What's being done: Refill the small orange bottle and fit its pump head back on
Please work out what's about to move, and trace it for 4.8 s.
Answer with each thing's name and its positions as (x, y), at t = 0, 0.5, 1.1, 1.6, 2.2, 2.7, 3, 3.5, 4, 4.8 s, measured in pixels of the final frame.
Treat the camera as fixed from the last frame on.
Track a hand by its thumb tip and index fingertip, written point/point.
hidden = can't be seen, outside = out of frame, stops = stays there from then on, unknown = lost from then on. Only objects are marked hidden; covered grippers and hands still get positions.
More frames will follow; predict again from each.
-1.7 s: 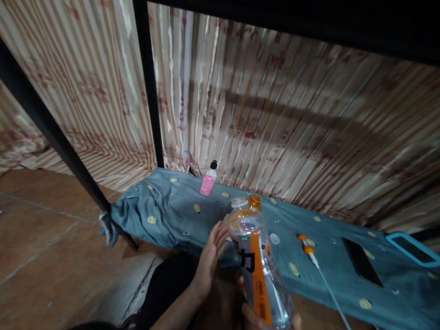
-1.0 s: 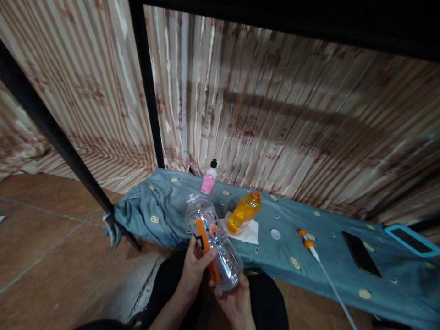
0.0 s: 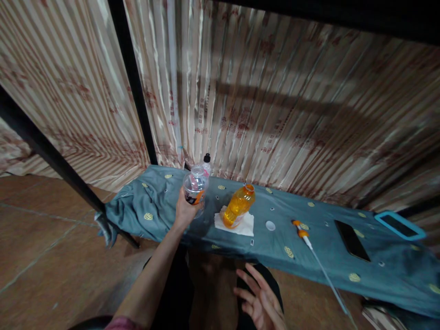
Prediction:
orange pump head with tube: (302, 233) (302, 233) (297, 226) (308, 234) (306, 193) (316, 172) (318, 146) (260, 173) (254, 180) (252, 181)
left hand: (203, 202)/(191, 187) (201, 206)/(184, 190) (242, 219)/(227, 193) (243, 215)/(235, 200) stops
right hand: (258, 288)/(250, 268) (285, 271)/(285, 261) (293, 231)/(300, 228) (306, 232)/(308, 238) (311, 192)/(309, 191) (313, 170)/(315, 170) (311, 150)/(316, 144) (255, 186)/(256, 173) (250, 192)/(250, 182) (250, 194)/(246, 183)

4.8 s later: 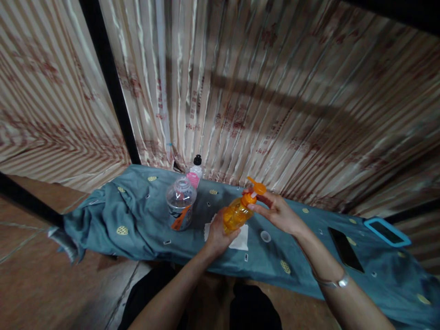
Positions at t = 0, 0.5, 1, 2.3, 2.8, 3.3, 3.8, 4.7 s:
right hand: (248, 208)/(243, 193) (247, 207)/(243, 195) (245, 209)/(247, 192) (242, 206)/(247, 191) (242, 206)/(246, 191) (242, 208)/(244, 195) (242, 203)/(243, 196) (244, 231)/(251, 220)

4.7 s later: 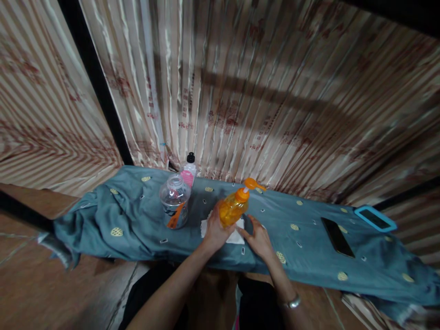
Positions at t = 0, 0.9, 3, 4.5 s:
small orange bottle: (232, 209) (232, 207) (240, 210) (244, 208)
orange pump head with tube: (246, 191) (245, 187) (254, 192) (257, 195)
white paper tissue: (234, 235) (250, 224) (253, 220) (244, 214)
left hand: (234, 224)/(227, 202) (236, 220)/(227, 202) (230, 212)/(231, 203) (233, 219)/(239, 210)
right hand: (240, 226)/(247, 215) (255, 216)/(255, 215) (244, 210)/(251, 202) (228, 217)/(262, 207)

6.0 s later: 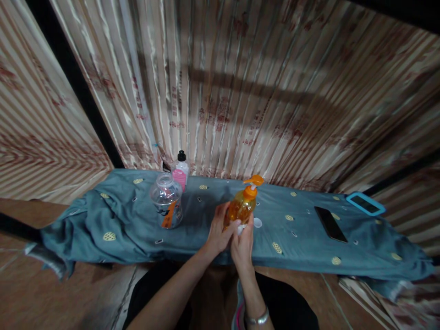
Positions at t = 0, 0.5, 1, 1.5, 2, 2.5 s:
small orange bottle: (241, 208) (236, 209) (225, 203) (208, 210) (207, 213) (209, 209)
orange pump head with tube: (253, 187) (247, 187) (229, 181) (215, 188) (211, 189) (214, 184)
white paper tissue: (241, 228) (245, 220) (242, 232) (226, 222) (226, 227) (223, 226)
left hand: (236, 221)/(232, 204) (241, 223)/(231, 203) (232, 216)/(223, 200) (214, 223)/(203, 201) (213, 226)/(202, 203) (214, 224)/(206, 201)
right hand: (235, 224)/(249, 212) (223, 229)/(238, 215) (248, 232)/(251, 223) (232, 215)/(234, 208) (224, 217)/(226, 213) (222, 230)/(220, 202)

